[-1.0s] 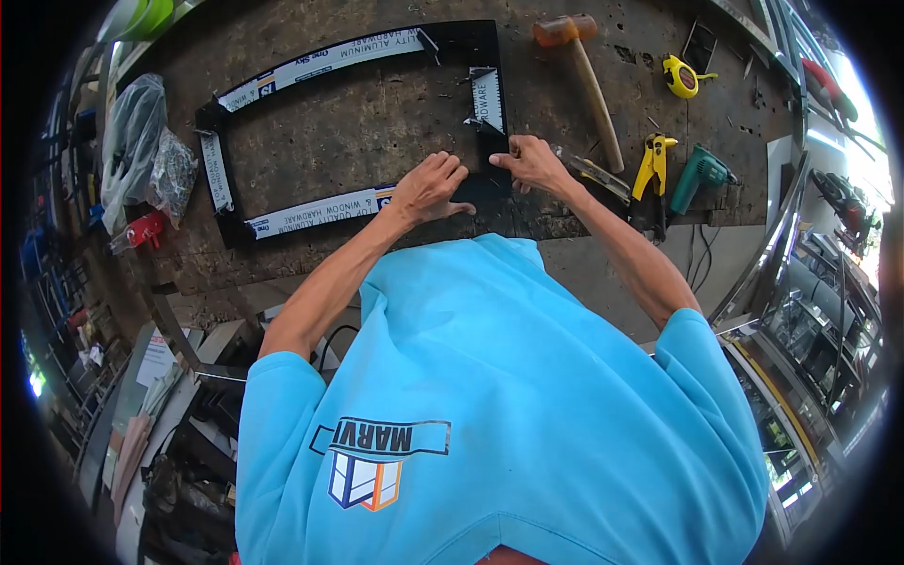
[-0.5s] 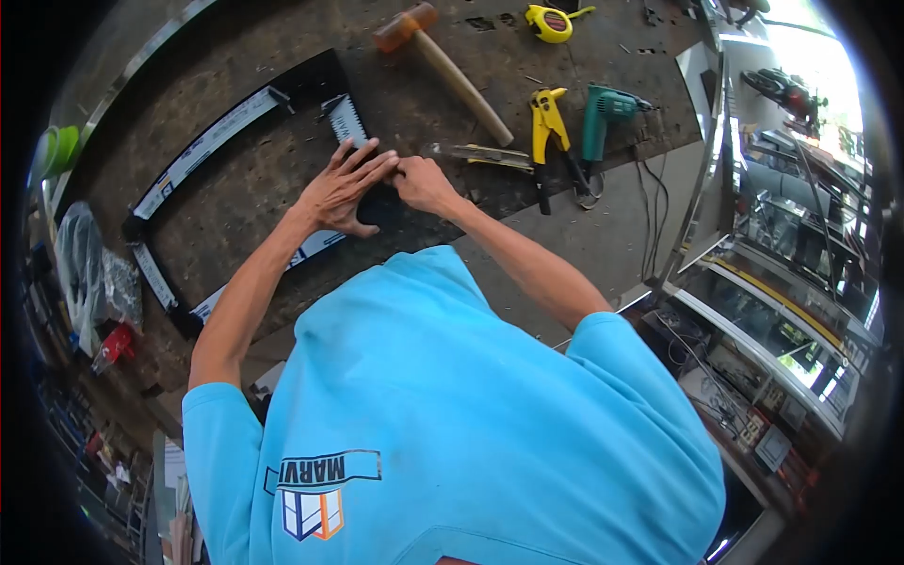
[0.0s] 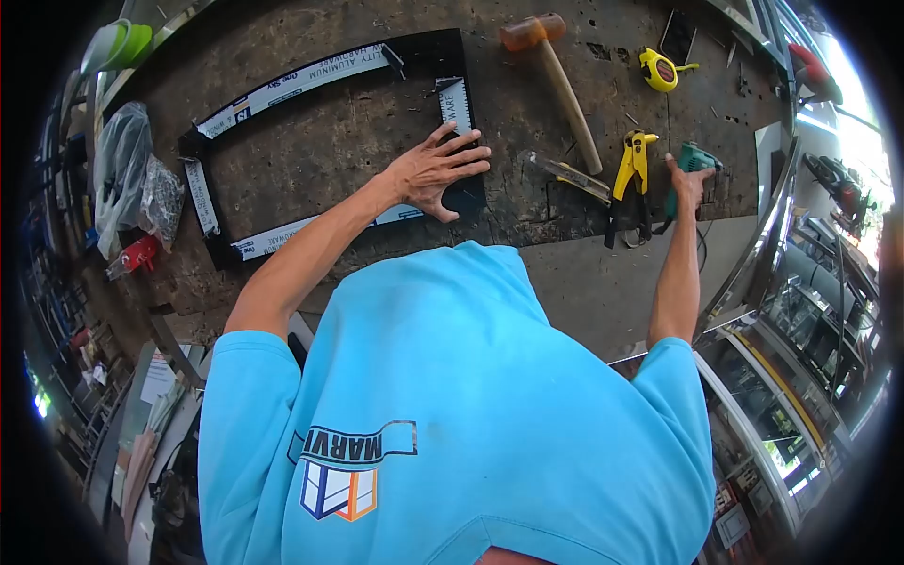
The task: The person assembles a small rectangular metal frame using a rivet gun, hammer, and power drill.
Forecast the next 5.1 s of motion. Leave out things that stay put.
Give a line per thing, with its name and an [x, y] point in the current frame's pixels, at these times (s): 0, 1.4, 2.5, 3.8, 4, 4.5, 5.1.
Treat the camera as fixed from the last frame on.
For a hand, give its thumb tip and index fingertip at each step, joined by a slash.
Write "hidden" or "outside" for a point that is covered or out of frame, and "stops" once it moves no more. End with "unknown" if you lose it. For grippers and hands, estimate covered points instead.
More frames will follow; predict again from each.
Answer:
green power drill: [694, 164] [492, 221] [477, 210] [469, 236] [455, 234] [456, 224] [666, 226]
left hand: [451, 219]/[485, 164] [436, 219]/[480, 154] [437, 217]/[482, 157] [436, 221]/[480, 156] [437, 221]/[480, 155] [432, 228]/[482, 157] [444, 218]/[483, 154]
right hand: [667, 158]/[715, 170] [512, 281]/[512, 194] [481, 260]/[499, 178] [478, 289]/[492, 210] [472, 285]/[477, 204] [466, 275]/[481, 197] [654, 285]/[691, 214]

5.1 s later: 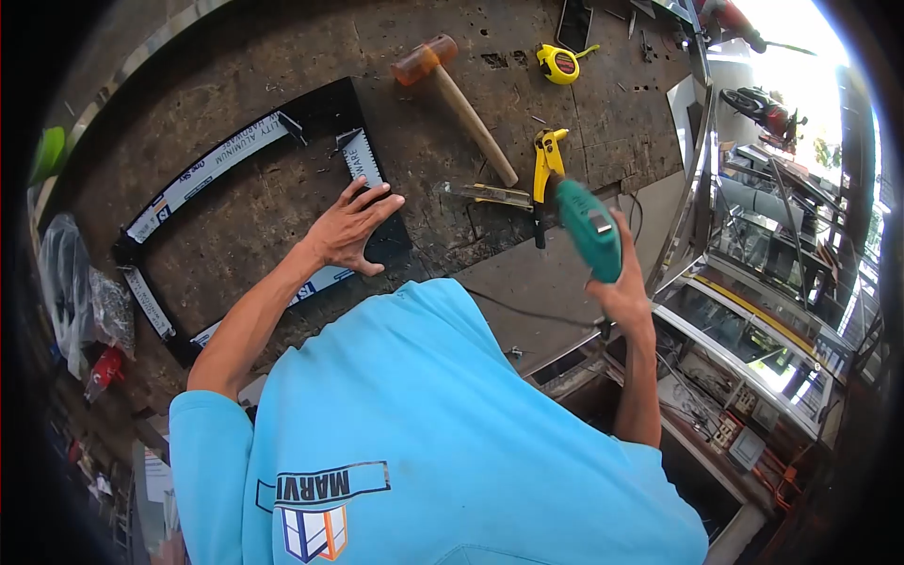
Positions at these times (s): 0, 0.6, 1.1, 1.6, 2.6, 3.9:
green power drill: [589, 229] [601, 145] stops
yellow hand rivet gun: [547, 169] [548, 170] [613, 245] [226, 432] [256, 393] [493, 263]
small metal rivet: hidden hidden hidden hidden [164, 401] [443, 202]
left hand: [376, 268]/[398, 199] [159, 336]/[165, 332] [113, 344]/[111, 341] [111, 320]/[104, 315] [142, 401]/[146, 388] [428, 186]/[433, 189]
right hand: [589, 287]/[612, 210] [530, 173]/[558, 166] [603, 240]/[592, 232] [255, 449]/[228, 399] [289, 420]/[253, 386] [495, 312]/[491, 237]

